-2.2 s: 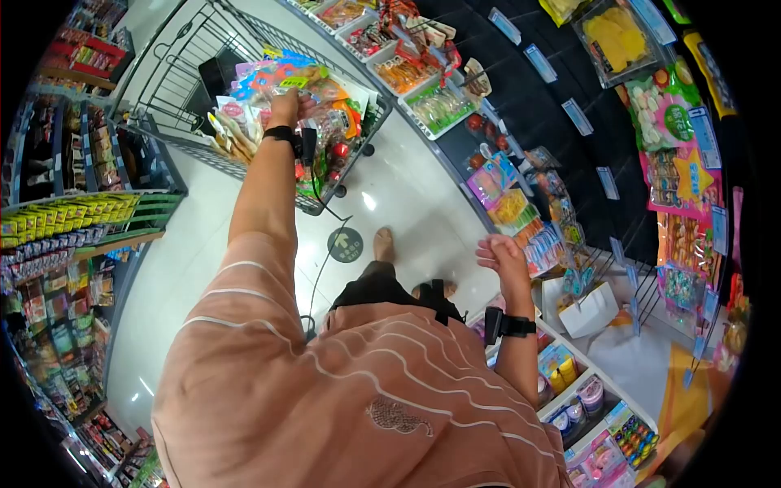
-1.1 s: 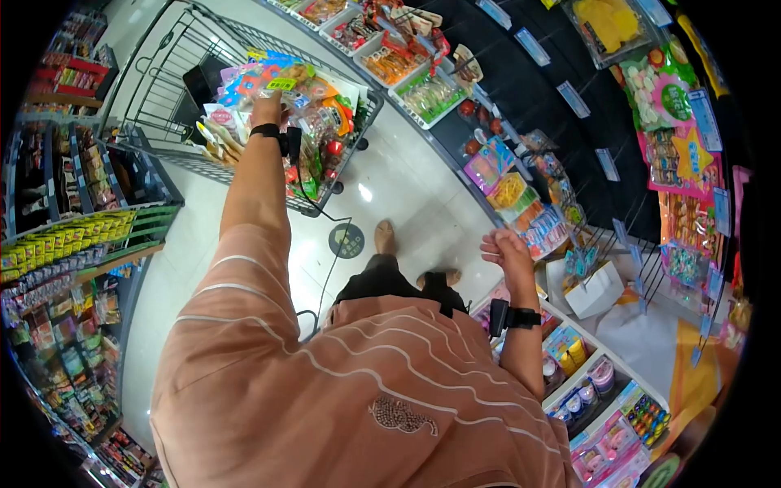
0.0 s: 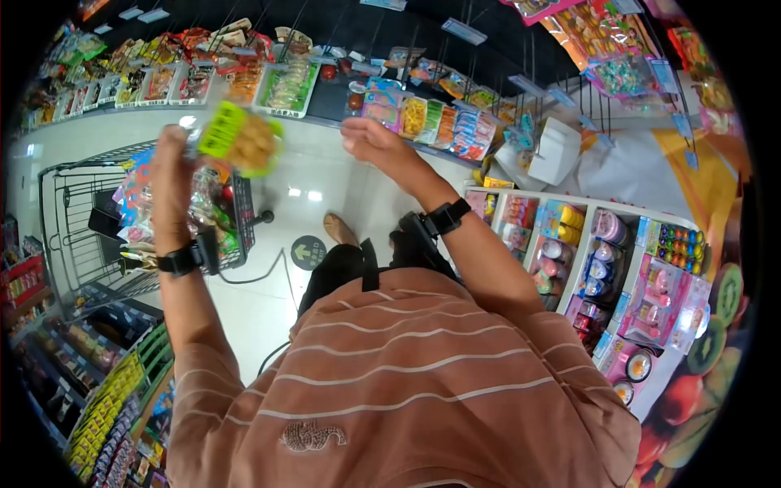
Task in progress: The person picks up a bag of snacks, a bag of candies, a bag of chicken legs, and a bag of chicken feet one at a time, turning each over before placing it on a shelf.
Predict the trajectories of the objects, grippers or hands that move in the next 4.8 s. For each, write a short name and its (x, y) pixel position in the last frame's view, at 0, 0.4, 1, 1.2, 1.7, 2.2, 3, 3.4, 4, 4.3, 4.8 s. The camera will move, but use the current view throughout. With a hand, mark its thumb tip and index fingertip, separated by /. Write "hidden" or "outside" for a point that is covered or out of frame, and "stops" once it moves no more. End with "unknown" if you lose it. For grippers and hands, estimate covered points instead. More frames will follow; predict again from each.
green-trimmed clear bag of round snacks: (238, 137) (343, 152) (388, 128) (402, 127) (401, 131) (448, 139) (471, 139) (432, 138) (373, 138) (385, 140) (403, 141)
left hand: (177, 133)/(189, 129) (296, 113)/(307, 116) (360, 133)/(360, 126) (375, 131)/(362, 116) (383, 121)/(418, 122) (437, 128)/(465, 137) (459, 125)/(486, 134) (412, 121)/(451, 126) (346, 132)/(391, 123) (354, 129)/(404, 125) (378, 129)/(420, 127)
right hand: (352, 140)/(346, 125) (364, 144)/(349, 138) (415, 127)/(398, 122) (425, 127)/(410, 120) (466, 145)/(438, 137) (511, 156)/(487, 148) (536, 156)/(510, 150) (514, 150)/(480, 146) (472, 158)/(433, 152) (470, 162)/(430, 158) (484, 167)/(448, 159)

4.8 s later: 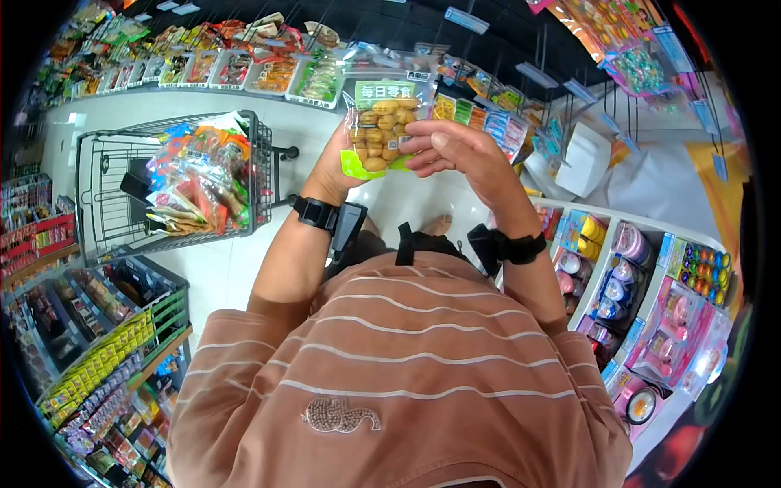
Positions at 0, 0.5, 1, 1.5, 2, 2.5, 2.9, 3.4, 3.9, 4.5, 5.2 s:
green-trimmed clear bag of round snacks: (382, 117) (408, 119) (424, 121) (416, 118) (394, 113) (390, 115) (429, 126) (452, 132) (465, 133) (469, 138) (464, 143)
left hand: (357, 106)/(399, 105) (385, 105)/(429, 107) (404, 107)/(447, 113) (389, 101)/(438, 108) (368, 101)/(417, 101) (370, 106)/(411, 104) (427, 111)/(423, 113) (430, 111)/(432, 113) (447, 115)/(448, 117) (447, 118)/(447, 121) (439, 123)/(441, 128)
right hand: (440, 133)/(412, 130) (474, 139)/(446, 132) (493, 144)/(465, 137) (488, 141)/(460, 136) (470, 132)/(442, 128) (458, 126)/(431, 124) (457, 118)/(441, 111) (485, 121)/(469, 117) (498, 126)/(479, 116) (504, 137)/(489, 126) (498, 141)/(485, 131)

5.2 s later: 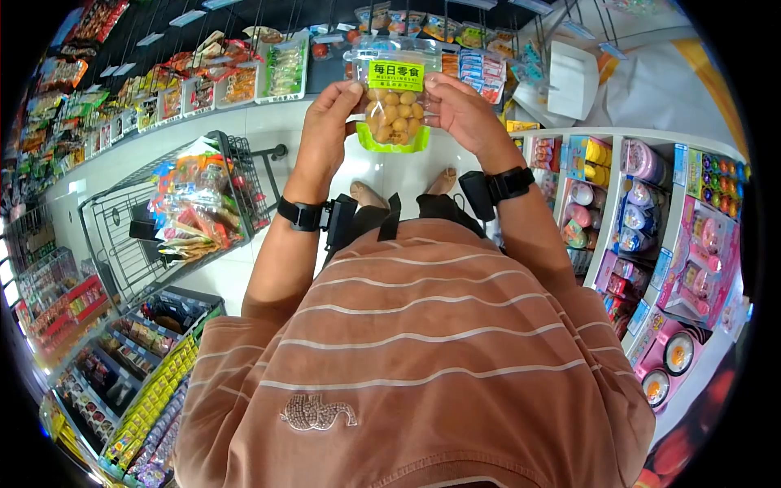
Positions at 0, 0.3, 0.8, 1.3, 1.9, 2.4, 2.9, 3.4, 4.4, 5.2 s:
green-trimmed clear bag of round snacks: (394, 98) (394, 100) (395, 100) (385, 109) (434, 99) (466, 107) (483, 116) (483, 132) (476, 77) (471, 69)
left hand: (355, 88)/(364, 91) (353, 91)/(363, 93) (354, 94)/(364, 96) (347, 99)/(355, 101) (376, 90)/(396, 92) (409, 91)/(424, 99) (474, 91)/(476, 101) (486, 106)/(484, 110) (471, 66)/(471, 67) (468, 59)/(469, 60)
right hand: (432, 83)/(419, 77) (430, 85)/(417, 80) (427, 84)/(412, 83) (412, 94)/(395, 97) (432, 94)/(399, 93) (465, 99)/(424, 100) (489, 110)/(471, 108) (507, 122)/(498, 119) (512, 70)/(506, 67) (505, 61)/(502, 59)

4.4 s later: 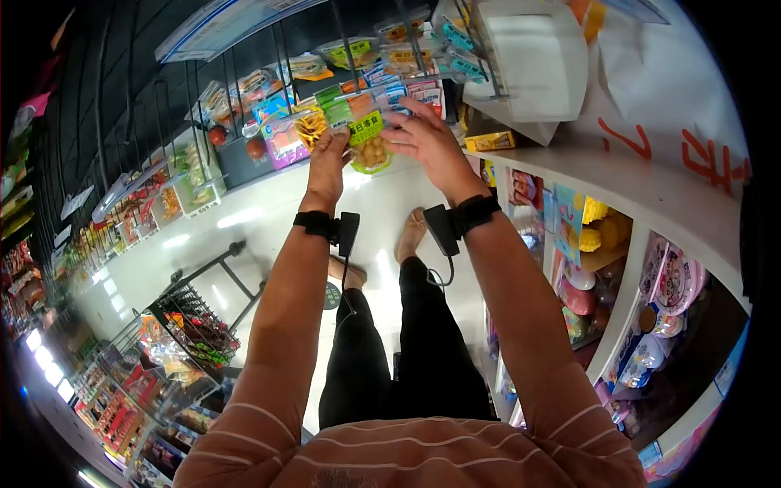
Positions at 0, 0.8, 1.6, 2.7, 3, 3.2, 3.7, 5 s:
green-trimmed clear bag of round snacks: (365, 138) (358, 123) (359, 115) (353, 72) (353, 72) (353, 72) hidden hidden
orange-trimmed clear bag of candies: (163, 326) (163, 326) (163, 326) (163, 326) (163, 326) (163, 326) (163, 326) (149, 348)
left hand: (344, 130)/(350, 127) (342, 113)/(347, 110) (343, 106)/(348, 102) (345, 107)/(338, 103) (331, 242)/(331, 242) (277, 295)/(281, 288) (155, 385)/(161, 381) (136, 377)/(138, 374)
right hand: (406, 117)/(402, 103) (392, 97)/(390, 91) (398, 98)/(389, 96) (411, 156)/(398, 153) (401, 238)/(389, 239) (365, 285)/(359, 286) (220, 374)/(223, 373) (196, 389)/(200, 384)

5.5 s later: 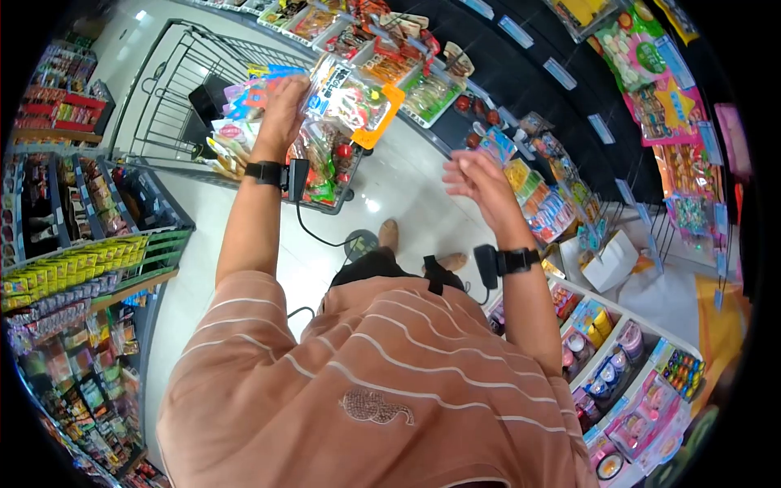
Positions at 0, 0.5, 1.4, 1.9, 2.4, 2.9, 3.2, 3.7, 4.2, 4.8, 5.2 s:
orange-trimmed clear bag of candies: (353, 101) (425, 123) (460, 137) (458, 135) (460, 139) (458, 142) (467, 163) (475, 168) (496, 154) (493, 151) (490, 148)
left hand: (304, 80)/(307, 78) (384, 80)/(388, 81) (420, 107)/(431, 100) (419, 99)/(438, 100) (430, 109)/(446, 103) (440, 118)/(451, 112) (453, 132)/(464, 125) (464, 136)/(473, 128) (475, 138)/(469, 112) (455, 124)/(466, 118) (453, 119)/(463, 114)
right hand: (466, 161)/(455, 157) (469, 152)/(456, 147) (491, 172)/(481, 161) (486, 172)/(477, 161) (485, 177)/(475, 167) (490, 170)/(479, 163) (518, 140)/(507, 137) (529, 147)/(519, 147) (547, 147)/(540, 145) (546, 143)/(540, 141) (539, 141)/(530, 137)

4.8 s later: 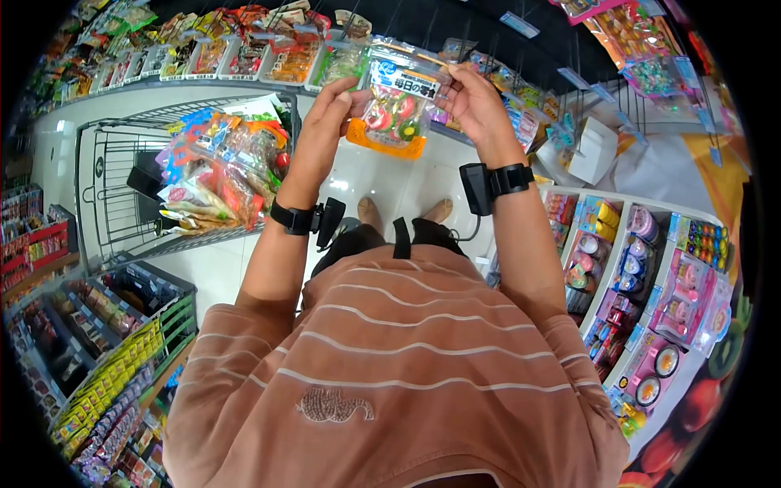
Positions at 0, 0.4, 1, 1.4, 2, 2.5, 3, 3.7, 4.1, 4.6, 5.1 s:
orange-trimmed clear bag of candies: (398, 102) (396, 101) (362, 103) (360, 102) (369, 111) (373, 113) (406, 114) (506, 151) (512, 142) (508, 115) (509, 106)
left hand: (344, 97)/(357, 83) (340, 93)/(352, 81) (344, 82)/(380, 84) (327, 87)/(391, 93) (336, 91)/(403, 101) (342, 97)/(406, 105) (385, 98)/(425, 111) (502, 126)/(501, 132) (507, 122)/(505, 125) (495, 104)/(494, 106) (498, 97)/(498, 98)
right hand: (454, 67)/(447, 68) (449, 67)/(438, 67) (419, 50)/(399, 59) (443, 64)/(431, 63) (432, 77)/(420, 81) (435, 79)/(424, 84) (472, 93)/(456, 93) (527, 147)/(515, 145) (530, 146)/(523, 142) (531, 123)/(528, 119) (529, 110)/(525, 105)

